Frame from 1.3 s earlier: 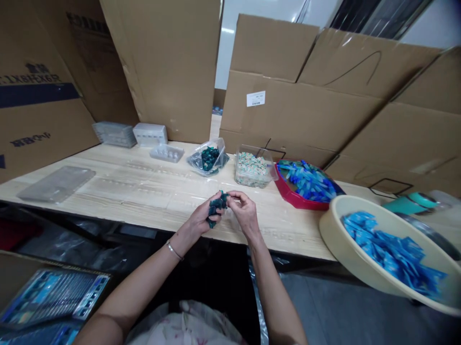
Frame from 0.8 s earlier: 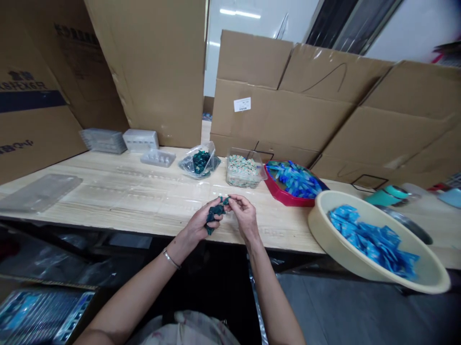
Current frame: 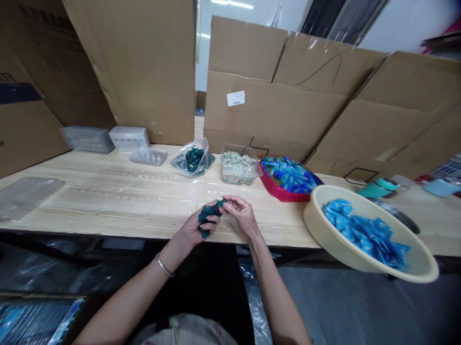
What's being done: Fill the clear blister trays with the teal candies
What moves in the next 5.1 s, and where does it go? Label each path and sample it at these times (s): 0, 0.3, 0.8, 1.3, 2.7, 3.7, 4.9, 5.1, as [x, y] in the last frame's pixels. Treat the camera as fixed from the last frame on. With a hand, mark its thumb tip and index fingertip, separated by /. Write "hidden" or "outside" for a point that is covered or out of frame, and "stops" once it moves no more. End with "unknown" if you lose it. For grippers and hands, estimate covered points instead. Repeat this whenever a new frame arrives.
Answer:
handful of teal candies: [208, 217] [206, 218] [113, 191] [55, 209] [90, 181] [67, 186] [79, 184] [78, 184]
teal candy: [223, 202] [220, 200] [130, 166] [100, 168] hidden [100, 172] stops
left hand: [213, 204]/[217, 204] [211, 204]/[216, 204] [107, 177]/[109, 173] [42, 197]/[44, 189] [72, 169]/[76, 167] [46, 174]/[54, 172] [70, 169]/[76, 167] [70, 170]/[73, 168]
right hand: [223, 204]/[222, 198] [223, 204]/[223, 198] [132, 167]/[131, 163] [103, 169]/[99, 168] [71, 178]/[59, 176] [84, 158]/[86, 154] [79, 160]/[83, 155] [82, 164]/[84, 159]

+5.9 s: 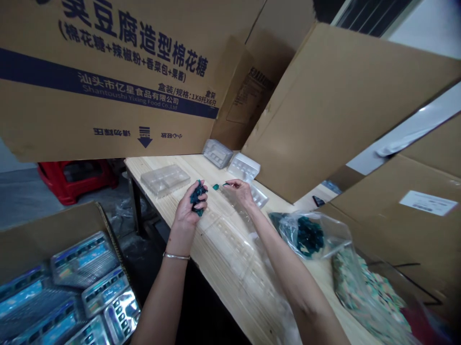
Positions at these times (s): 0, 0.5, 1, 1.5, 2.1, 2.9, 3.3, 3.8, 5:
handful of teal candies: [198, 197] [199, 198] [201, 198] [201, 199] [203, 200] [212, 203] [212, 202] [213, 203] [206, 202]
teal candy: [225, 184] [220, 191] [219, 191] [220, 191] [219, 191] hidden hidden hidden [221, 192]
teal candy: hidden hidden hidden hidden hidden hidden [216, 187] [217, 187] [226, 194]
left hand: [200, 184]/[202, 183] [200, 185]/[202, 184] [202, 185]/[205, 184] [203, 186]/[205, 185] [204, 187]/[206, 185] [215, 186]/[218, 189] [214, 186]/[219, 189] [215, 186]/[219, 189] [207, 187]/[208, 188]
right hand: [224, 186]/[226, 184] [220, 188]/[218, 189] [219, 191]/[219, 192] [224, 188]/[221, 188] [222, 191]/[218, 192] [216, 186]/[215, 185] [218, 184]/[217, 186] [219, 187]/[218, 188] [228, 194]/[224, 194]

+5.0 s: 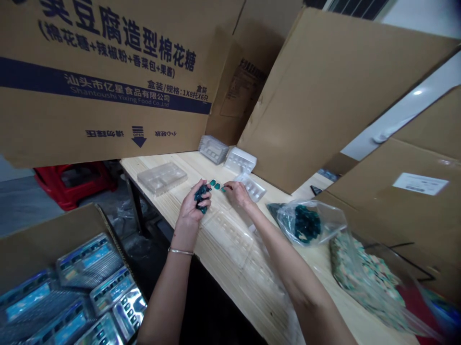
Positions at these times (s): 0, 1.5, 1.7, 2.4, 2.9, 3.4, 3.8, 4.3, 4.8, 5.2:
handful of teal candies: [202, 196] [210, 198] [210, 198] [210, 197] [211, 195] [204, 198] [203, 197] [207, 199] [208, 197] [212, 199]
teal candy: hidden [214, 178] [215, 179] [215, 182] [216, 185] [231, 185] [227, 194] stops
left hand: [203, 182]/[204, 183] [214, 182]/[215, 183] [216, 183]/[214, 184] [215, 184]/[214, 185] [215, 185]/[214, 185] [212, 183]/[209, 183] [211, 183]/[208, 183] [209, 182]/[210, 184] [209, 180]/[211, 183] [223, 185]/[222, 186]
right hand: [225, 188]/[222, 188] [217, 180]/[216, 177] [217, 183]/[214, 179] [217, 184]/[214, 182] [221, 181]/[219, 179] [231, 184]/[229, 183] [230, 193]/[224, 194] [222, 189]/[221, 188] [218, 191]/[217, 184] [225, 188]/[225, 183]

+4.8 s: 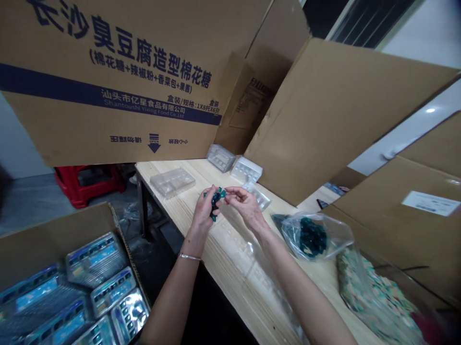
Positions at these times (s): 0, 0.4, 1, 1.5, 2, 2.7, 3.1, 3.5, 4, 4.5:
teal candy: [223, 193] [230, 193] [232, 198] [233, 199] [239, 204] stops
left hand: [217, 187]/[219, 190] [230, 192]/[229, 193] [234, 198]/[232, 195] [237, 201]/[234, 203] [221, 190]/[224, 190] [219, 187]/[222, 189] [214, 185]/[221, 190] [218, 184]/[226, 195] [231, 192]/[229, 191] [229, 196]/[231, 194]
right hand: [226, 197]/[225, 190] [233, 195]/[232, 190] [236, 198]/[231, 197] [239, 201]/[235, 196] [239, 204]/[236, 204] [240, 205]/[235, 208] [226, 198]/[222, 195] [223, 197]/[218, 193] [232, 193]/[229, 190] [235, 196]/[234, 195]

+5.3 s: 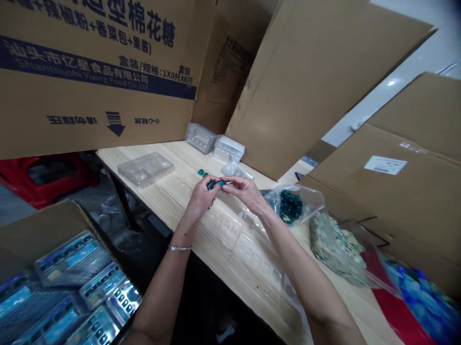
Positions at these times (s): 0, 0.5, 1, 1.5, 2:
handful of teal candies: [211, 186] [197, 188] [200, 188] [204, 190] hidden
teal candy: [222, 183] [232, 190] [229, 193] stops
left hand: [223, 183]/[221, 183] [210, 176]/[207, 178] [213, 177]/[209, 178] [205, 170]/[211, 175] unknown
right hand: [223, 188]/[220, 180] [231, 193]/[231, 189] [229, 193]/[226, 193] [223, 184]/[221, 183] [209, 183]/[205, 183]

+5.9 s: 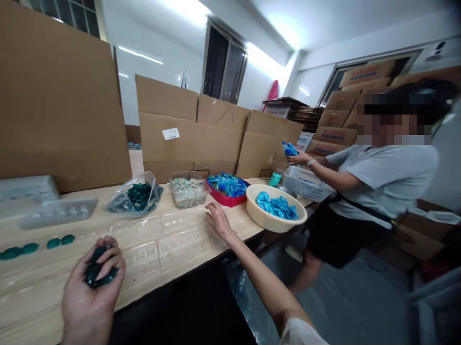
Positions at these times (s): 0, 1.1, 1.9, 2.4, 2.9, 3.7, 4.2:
handful of teal candies: [100, 265] [113, 261] [76, 263] [35, 265] outside outside outside
teal candy: hidden [132, 248] [136, 243] [139, 240] [112, 247] [80, 232] [75, 238]
right hand: [209, 213]/[204, 208] [135, 251]/[131, 243] unknown

